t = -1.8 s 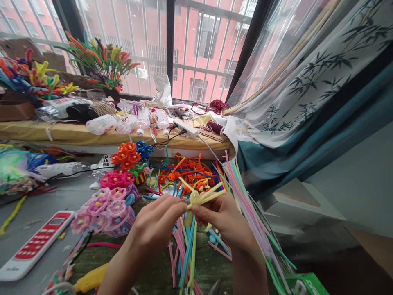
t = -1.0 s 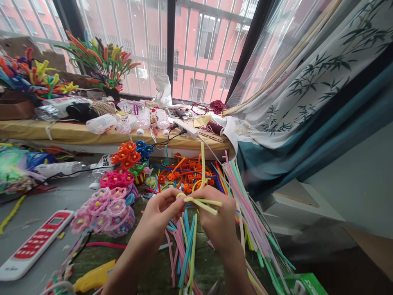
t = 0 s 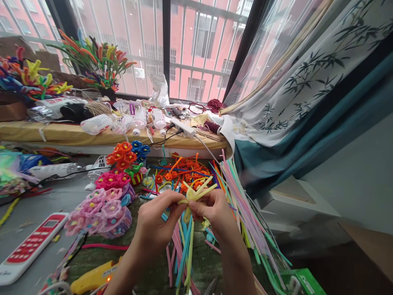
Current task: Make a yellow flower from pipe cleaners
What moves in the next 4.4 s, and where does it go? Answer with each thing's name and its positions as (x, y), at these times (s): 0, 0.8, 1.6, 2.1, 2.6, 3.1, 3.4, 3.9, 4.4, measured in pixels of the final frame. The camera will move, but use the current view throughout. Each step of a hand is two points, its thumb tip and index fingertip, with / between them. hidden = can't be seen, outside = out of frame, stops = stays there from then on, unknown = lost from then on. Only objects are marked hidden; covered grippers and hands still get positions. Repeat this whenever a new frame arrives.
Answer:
yellow pipe cleaner flower: (190, 201) (183, 189) (179, 199) (174, 196) stops
left hand: (185, 204)/(188, 208) (183, 198)/(181, 206) (178, 202)/(176, 202) (174, 197)/(172, 198) (179, 200)/(178, 211) (178, 203)/(174, 218) (177, 203)/(174, 218) (180, 204)/(176, 217) (179, 204)/(179, 216)
right hand: (181, 203)/(190, 209) (181, 192)/(182, 196) (179, 207)/(180, 203) (185, 200)/(182, 202) (180, 203)/(184, 205) (179, 205)/(185, 210) stops

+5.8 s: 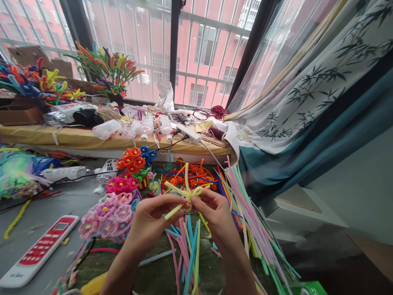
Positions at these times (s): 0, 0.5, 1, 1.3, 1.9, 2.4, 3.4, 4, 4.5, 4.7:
yellow pipe cleaner flower: (188, 197) (190, 203) (189, 213) (190, 212) (190, 201) (189, 199) stops
left hand: (187, 211)/(188, 205) (180, 212)/(186, 210) (195, 246)/(190, 239) (192, 221)/(180, 233) (189, 205)/(182, 203) (193, 208)/(189, 214) (188, 210)/(184, 215) (186, 206)/(182, 219) (186, 205)/(185, 214) (183, 201)/(181, 213)
right hand: (190, 199)/(189, 199) (188, 208)/(191, 201) (185, 223)/(193, 210) (191, 212)/(191, 210) (187, 215)/(191, 198) (189, 203)/(190, 206) (190, 200)/(192, 206) (185, 206)/(186, 206) (188, 205)/(184, 214) (188, 203)/(184, 212)

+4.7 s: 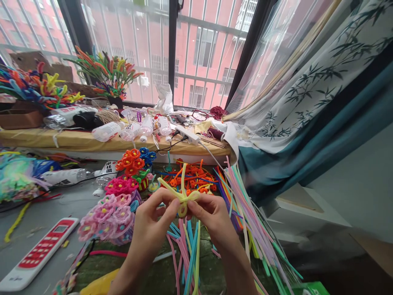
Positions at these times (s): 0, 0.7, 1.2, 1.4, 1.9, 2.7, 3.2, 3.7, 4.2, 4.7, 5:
yellow pipe cleaner flower: (184, 200) (185, 199) (181, 200) (181, 200) (186, 205) (180, 206) (184, 200) (187, 202) (186, 204) (193, 201) (186, 201)
left hand: (181, 202)/(179, 213) (181, 203)/(182, 211) (184, 202)/(179, 209) (184, 206)/(179, 209) (174, 214)/(186, 214) (182, 203)/(180, 214) (181, 207)/(182, 209) (181, 206)/(184, 211) (186, 209)/(186, 213) (186, 213)/(193, 210) (186, 200)/(184, 214)
right hand: (186, 203)/(182, 212) (185, 201)/(184, 208) (183, 205)/(183, 212) (183, 204)/(184, 215) (184, 208)/(189, 218) (186, 210)/(176, 208) (185, 204)/(189, 219) (188, 203)/(190, 211) (186, 207)/(188, 216) (192, 204)/(195, 214) (193, 207)/(184, 211)

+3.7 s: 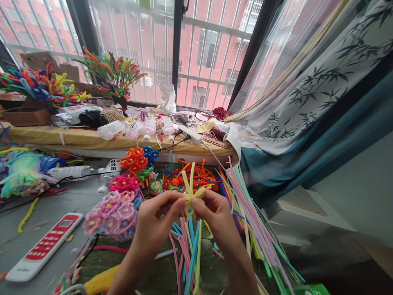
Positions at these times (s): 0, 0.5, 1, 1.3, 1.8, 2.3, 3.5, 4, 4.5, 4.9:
left hand: (184, 203)/(187, 207) (189, 206)/(189, 210) (189, 209)/(196, 207) (190, 197)/(187, 211) (186, 207)/(191, 205) (189, 201)/(188, 209) (180, 197)/(182, 202) (191, 211)/(191, 213) (189, 211)/(183, 219) (193, 206)/(185, 216)
right hand: (192, 200)/(193, 208) (189, 204)/(190, 213) (195, 201)/(198, 211) (196, 204)/(187, 207) (193, 201)/(195, 213) (196, 203)/(201, 212) (192, 197)/(193, 195) stops

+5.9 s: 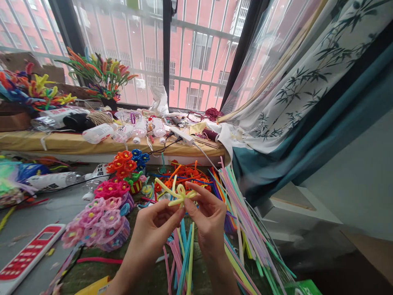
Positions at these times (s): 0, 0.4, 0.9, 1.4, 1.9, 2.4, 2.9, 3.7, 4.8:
yellow pipe cleaner flower: (181, 197) (178, 199) (176, 206) (176, 205) (178, 208) (178, 208) (177, 202) (171, 203) (174, 206)
left hand: (190, 211)/(187, 214) (178, 204)/(175, 211) (173, 206)/(174, 211) (171, 206)/(173, 205) (171, 207)/(172, 206) (171, 214)/(180, 213) (168, 206)/(170, 207) (172, 202)/(165, 216) (175, 211)/(174, 215)
right hand: (184, 200)/(186, 186) (179, 204)/(181, 187) (180, 204)/(179, 203) (176, 209)/(171, 217) (178, 212)/(175, 220) (181, 207)/(175, 221) (176, 205)/(177, 210) (172, 211)/(170, 213) (173, 212)/(175, 220)

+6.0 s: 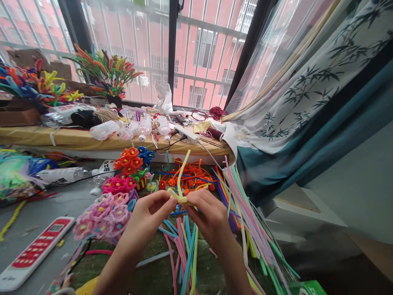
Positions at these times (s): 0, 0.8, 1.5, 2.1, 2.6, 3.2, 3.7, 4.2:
yellow pipe cleaner flower: (181, 197) (183, 205) (180, 199) (181, 204) (183, 201) (184, 208) (182, 203) (189, 207)
left hand: (181, 201)/(180, 206) (179, 208)/(180, 210) (175, 201)/(176, 207) (176, 209)/(176, 215) (175, 204)/(176, 221) (175, 199)/(176, 202) (183, 213)/(180, 213) (179, 236)/(194, 221)
right hand: (185, 206)/(179, 209) (181, 209)/(185, 220) (184, 204)/(178, 207) (177, 211)/(182, 223) (185, 202)/(185, 213) (185, 208)/(189, 218) (180, 207)/(187, 216) (189, 206)/(197, 219)

